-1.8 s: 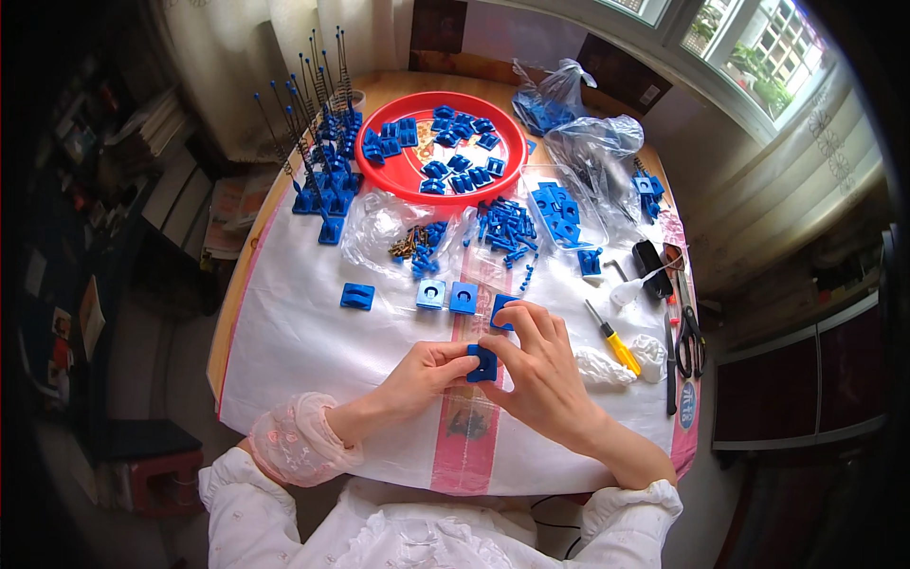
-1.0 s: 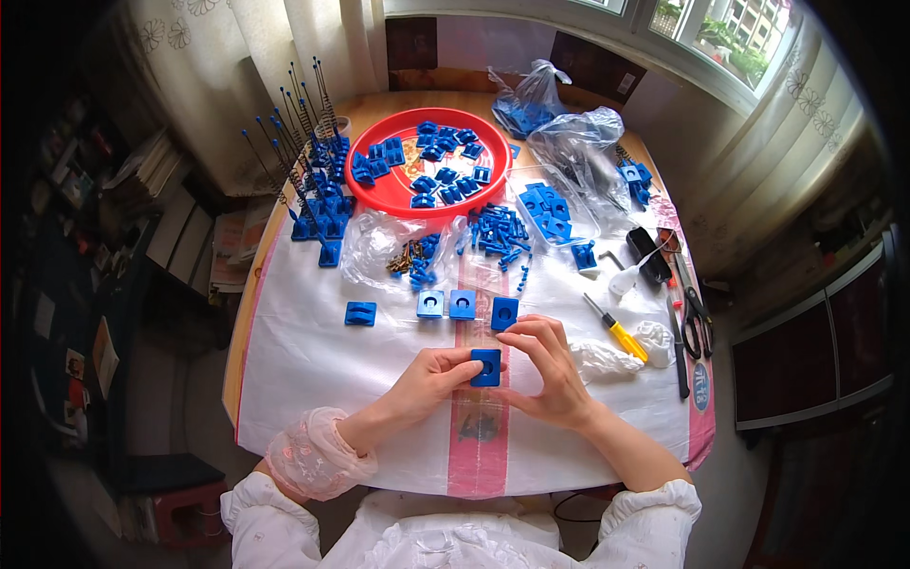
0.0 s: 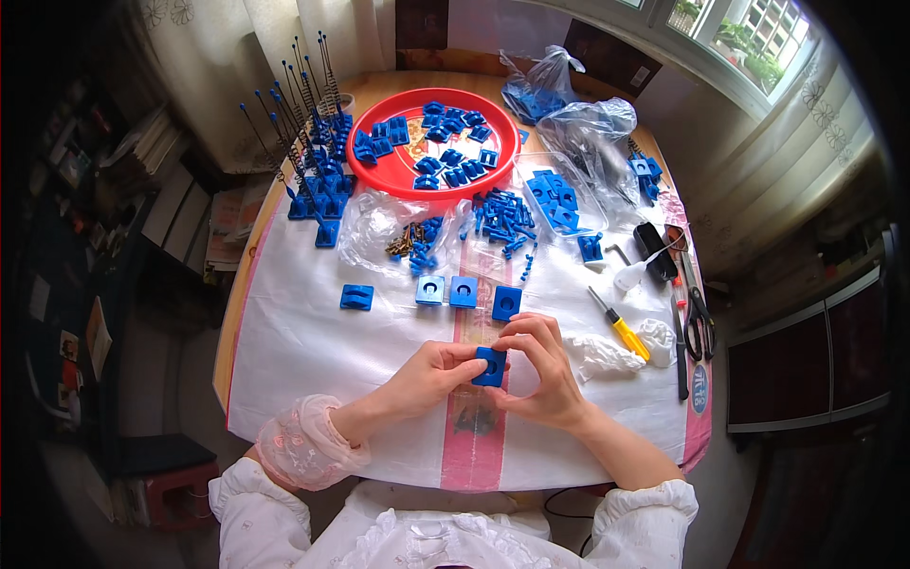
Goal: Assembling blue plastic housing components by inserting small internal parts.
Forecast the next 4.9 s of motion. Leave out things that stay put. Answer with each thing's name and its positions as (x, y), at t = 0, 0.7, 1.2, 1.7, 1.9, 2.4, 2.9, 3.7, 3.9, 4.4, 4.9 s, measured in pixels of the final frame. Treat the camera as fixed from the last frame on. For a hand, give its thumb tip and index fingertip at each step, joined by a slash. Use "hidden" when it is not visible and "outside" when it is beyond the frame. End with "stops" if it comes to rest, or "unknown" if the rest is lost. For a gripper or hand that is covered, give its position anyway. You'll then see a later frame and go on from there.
left hand: (484, 364)/(505, 358) (482, 363)/(478, 353) (487, 365)/(482, 358) (486, 365)/(481, 359) (486, 366)/(482, 360) (485, 367)/(479, 359) (486, 362)/(486, 357) (487, 369)/(492, 351) stops
right hand: (497, 386)/(501, 346) (506, 368)/(502, 352) (507, 371)/(503, 357) (506, 372)/(503, 359) (506, 373)/(504, 360) (506, 372)/(504, 359) (508, 368)/(505, 357) (509, 365)/(506, 354) (506, 367)/(506, 355) stops

